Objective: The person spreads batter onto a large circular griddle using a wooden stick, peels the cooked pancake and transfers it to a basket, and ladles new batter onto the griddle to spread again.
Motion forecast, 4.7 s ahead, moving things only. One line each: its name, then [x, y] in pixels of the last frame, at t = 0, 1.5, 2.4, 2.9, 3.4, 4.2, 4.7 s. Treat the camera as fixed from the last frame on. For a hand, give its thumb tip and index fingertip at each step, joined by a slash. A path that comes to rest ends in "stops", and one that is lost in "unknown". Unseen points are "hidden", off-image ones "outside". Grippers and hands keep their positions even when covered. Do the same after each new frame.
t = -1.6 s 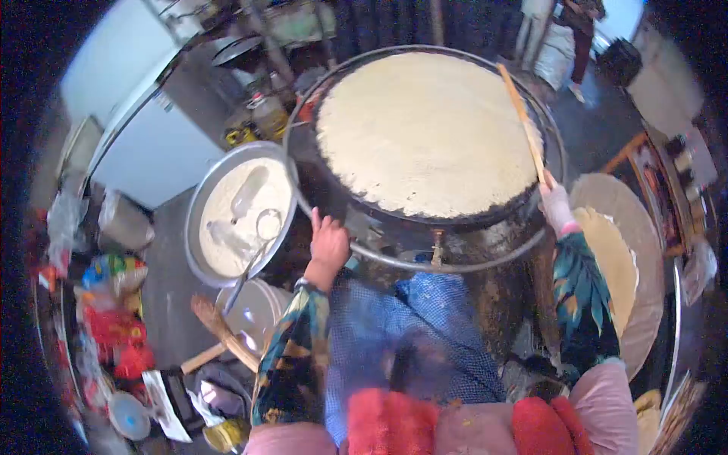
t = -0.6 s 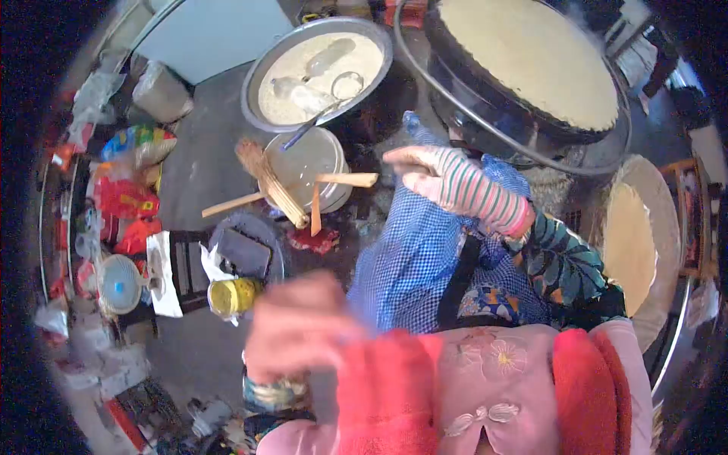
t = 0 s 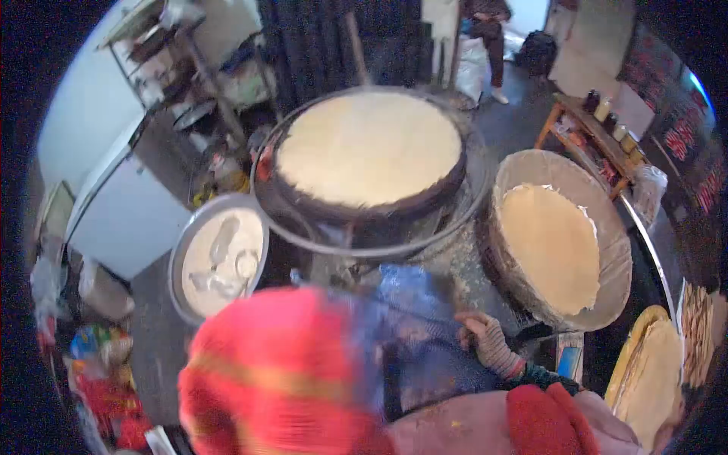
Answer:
blue-handled scraper: [568, 361] [568, 361] [576, 353] [536, 317] [423, 228] [380, 188] [380, 197]
left hand: [352, 406]/[351, 392] [407, 368]/[409, 352] [444, 354]/[448, 337] [483, 373]/[495, 355] [419, 364]/[420, 355] [272, 222]/[276, 218] [438, 291]/[437, 281]
right hand: [469, 320]/[459, 319] [474, 323]/[463, 321] [555, 356]/[582, 350] [541, 361]/[551, 359] [433, 237]/[425, 235] [401, 203]/[399, 199] [395, 203]/[395, 200]

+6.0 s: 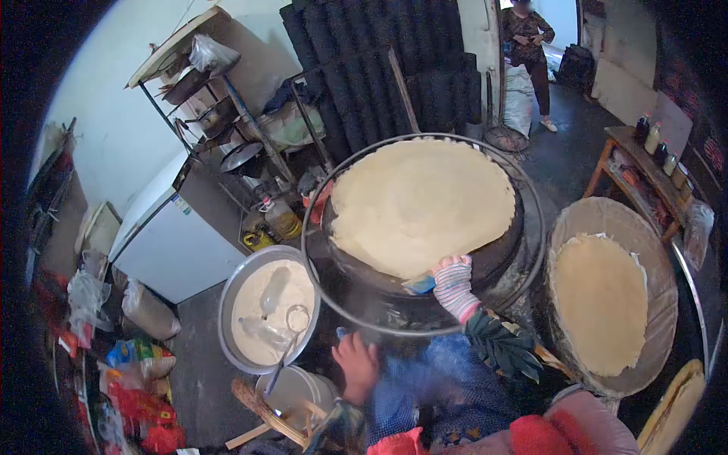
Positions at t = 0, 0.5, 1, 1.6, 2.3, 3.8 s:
blue-handled scraper: [421, 283] [390, 270] [364, 256] [362, 259] [369, 250] hidden
left hand: [373, 347]/[357, 333] [308, 316]/[294, 293] [283, 279]/[284, 261] [371, 337]/[367, 339] [389, 351]/[365, 337] [376, 343]/[356, 335]
right hand: [434, 272]/[436, 270] [405, 270]/[401, 267] [376, 256]/[376, 251] [373, 257]/[376, 258] [381, 251]/[381, 245] [367, 218]/[369, 213]

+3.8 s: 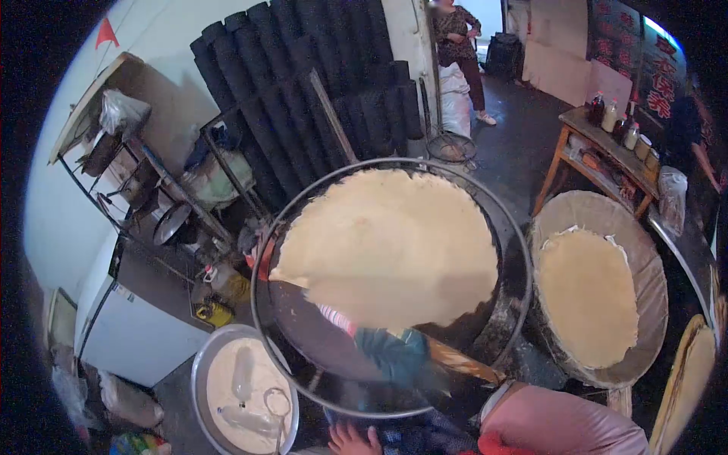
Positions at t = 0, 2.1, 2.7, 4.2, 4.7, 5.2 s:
large round pancake: [389, 247] [391, 269] [391, 269] [427, 304] [531, 282] [636, 262]
left hand: [375, 429]/[350, 424] outside/[308, 450] [300, 415]/[293, 394] [449, 384]/[437, 361] [390, 417]/[379, 412] [420, 412]/[405, 409]
right hand: [323, 295]/[323, 286] [605, 410]/[619, 398] [517, 368]/[509, 360] [516, 347]/[501, 346] [623, 241]/[617, 234] [626, 264]/[622, 263]

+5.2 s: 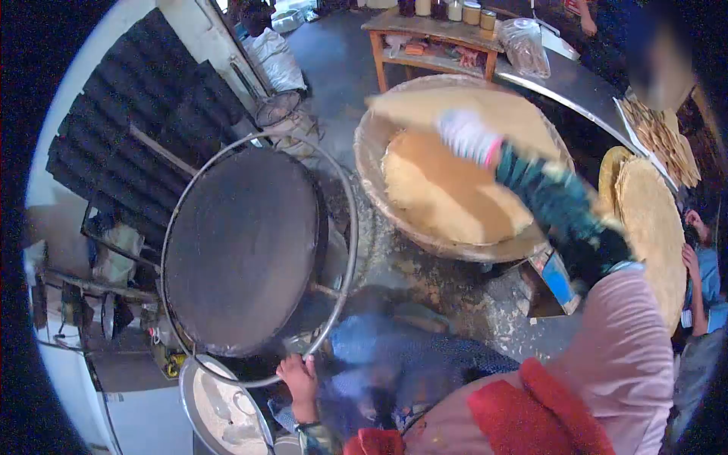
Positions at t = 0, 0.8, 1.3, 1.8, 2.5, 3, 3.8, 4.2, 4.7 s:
orange-brown curved wooden spreading stick: hidden hidden outside outside outside outside outside [227, 375] [232, 389]
large round pancake: [472, 119] [452, 182] stops
metal ladle with blue handle: [262, 432] [262, 432] [262, 432] [262, 432] [262, 432] [262, 432] [262, 432] [262, 432] [259, 417]
left hand: [311, 357]/[301, 360] [319, 354]/[303, 360] [364, 440]/[349, 437] outside outside outside outside outside [266, 429]/[272, 429]
right hand: [442, 128]/[440, 128] [448, 236]/[453, 231] [327, 394]/[321, 391] outside outside/[302, 452] outside outside [301, 398]/[312, 402] [304, 413]/[311, 416]

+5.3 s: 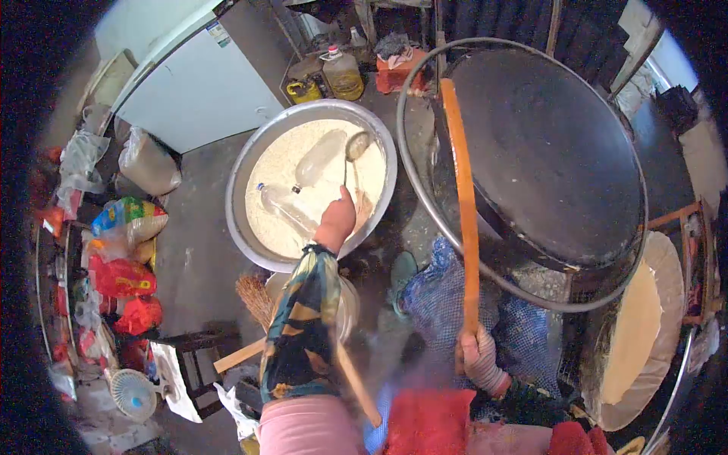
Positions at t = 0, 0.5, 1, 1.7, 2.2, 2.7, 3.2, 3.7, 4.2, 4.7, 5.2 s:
orange-brown curved wooden spreading stick: [468, 210] [466, 218] [454, 253] [638, 249] [644, 225] [652, 222] [579, 277] [595, 235] [595, 239] [591, 247] [598, 248]
metal ladle with blue handle: [346, 176] [367, 220] [353, 272] [308, 275] [556, 229] [565, 224] [346, 238] [355, 250] [354, 268] stops
left hand: [343, 208]/[338, 186] [378, 252]/[375, 240] [359, 308]/[362, 296] [298, 309]/[305, 318] [496, 313]/[526, 281] [499, 287]/[538, 269] [358, 298]/[346, 268] [363, 277]/[357, 256] [511, 316]/[516, 290] [514, 315]/[518, 290] [510, 310]/[511, 286]
right hand: [465, 333]/[464, 335] [464, 335]/[461, 339] [455, 349]/[451, 346] [582, 321]/[577, 318] [602, 288]/[607, 287] [611, 279]/[616, 279] [588, 328]/[590, 326] [595, 293]/[595, 295] [593, 298]/[595, 300] [597, 304]/[598, 305] [604, 309]/[605, 310]

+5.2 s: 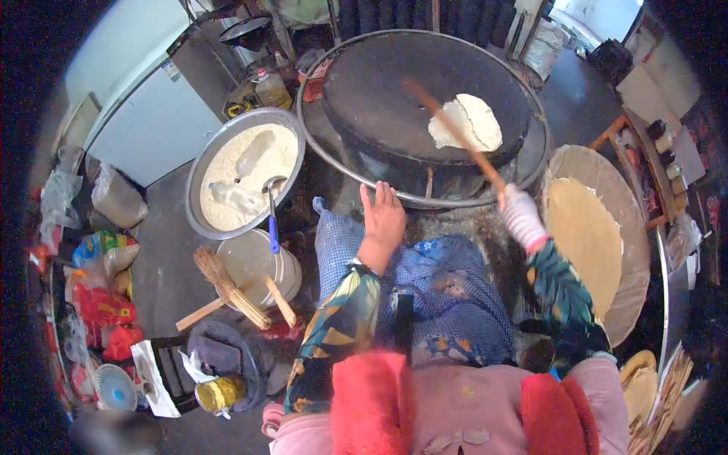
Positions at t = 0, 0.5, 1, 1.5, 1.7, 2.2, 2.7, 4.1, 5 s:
orange-brown curved wooden spreading stick: [457, 134] [487, 126] [455, 145] [480, 123] [479, 136] [459, 136] [485, 125] [465, 138] [462, 139]
left hand: [394, 207]/[389, 187] [375, 201]/[370, 182] [389, 198]/[385, 178] [414, 214]/[409, 193] [398, 209]/[394, 189] [364, 196]/[361, 177] [419, 214]/[417, 193] [389, 206]/[383, 187] [410, 207]/[406, 186]
right hand: [501, 193]/[507, 197] [520, 179]/[526, 185] [505, 202]/[511, 202] [511, 178]/[516, 183] [515, 191]/[520, 193] [505, 187]/[511, 190] [515, 174]/[521, 179] [507, 190]/[515, 193] [509, 194]/[514, 196]

